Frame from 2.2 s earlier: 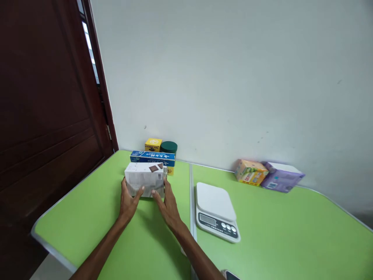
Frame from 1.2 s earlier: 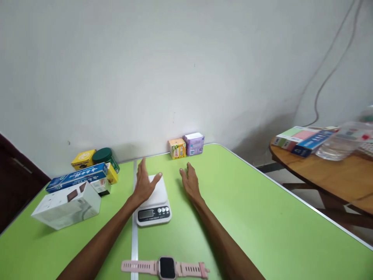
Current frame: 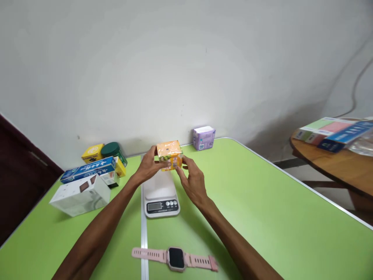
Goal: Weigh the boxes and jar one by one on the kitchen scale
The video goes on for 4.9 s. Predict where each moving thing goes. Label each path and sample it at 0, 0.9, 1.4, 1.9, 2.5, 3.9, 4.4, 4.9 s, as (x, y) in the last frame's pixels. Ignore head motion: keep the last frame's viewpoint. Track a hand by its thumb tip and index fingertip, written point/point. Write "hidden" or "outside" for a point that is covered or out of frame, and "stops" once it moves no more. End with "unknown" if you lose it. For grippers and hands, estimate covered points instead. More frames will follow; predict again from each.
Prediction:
orange tissue pack: (170, 155) (157, 177) (156, 177) (89, 216) (68, 221) stops
purple and white pack: (203, 138) (203, 138) (203, 138) (203, 138) (203, 138) (206, 143) (190, 159) (156, 181)
left hand: (171, 165)/(165, 152) (131, 195)/(130, 188) (154, 180)/(144, 170) (79, 222)/(78, 207) (62, 222)/(55, 216) (215, 151)/(195, 138) (197, 194)/(172, 158) (154, 205)/(141, 179)
right hand: (177, 167)/(177, 157) (187, 189)/(192, 181) (152, 183)/(156, 178) (88, 231)/(96, 205) (71, 243)/(76, 211) (220, 144)/(210, 144) (204, 174)/(198, 164) (164, 192)/(164, 181)

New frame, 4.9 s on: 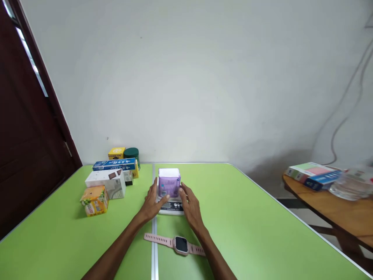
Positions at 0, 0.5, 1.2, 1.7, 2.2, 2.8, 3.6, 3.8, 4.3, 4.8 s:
orange tissue pack: (95, 201) (95, 201) (95, 201) (95, 201) (95, 201) (94, 200) (131, 212) (166, 182) (169, 181) (170, 182)
purple and white pack: (170, 183) (171, 184) (155, 180) (120, 197) (117, 199) stops
left hand: (169, 197)/(158, 178) (148, 194)/(142, 187) (152, 188)/(143, 175) (115, 207)/(111, 198) (107, 213)/(104, 204) (100, 205)/(93, 196) (136, 226)/(127, 206) (169, 192)/(161, 178) (172, 189)/(166, 174) (164, 191)/(155, 174)
right hand: (179, 189)/(177, 183) (196, 196)/(197, 194) (154, 184)/(156, 181) (122, 206)/(127, 191) (120, 211)/(125, 196) (90, 237)/(101, 211) (138, 223)/(140, 203) (170, 188)/(170, 178) (173, 185)/(174, 178) (180, 188)/(183, 177)

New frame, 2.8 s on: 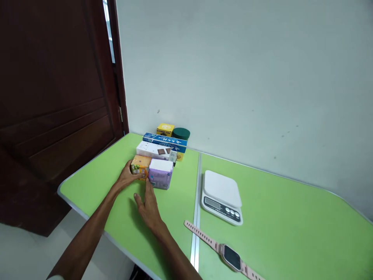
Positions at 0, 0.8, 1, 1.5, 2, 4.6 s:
orange tissue pack: (140, 166) (176, 194) (217, 178) (215, 177) (268, 166) (268, 166)
purple and white pack: (161, 173) (161, 173) (161, 173) (161, 173) (161, 173) (197, 168)
left hand: (146, 173)/(139, 162) (189, 215)/(177, 188) (237, 197)/(223, 173) (234, 191)/(226, 169) (221, 189)/(210, 164) (194, 184)/(188, 169)
right hand: (135, 196)/(145, 178) (190, 213)/(193, 192) (239, 192)/(238, 178) (238, 187)/(237, 178) (247, 195)/(252, 182) (196, 179)/(207, 163)

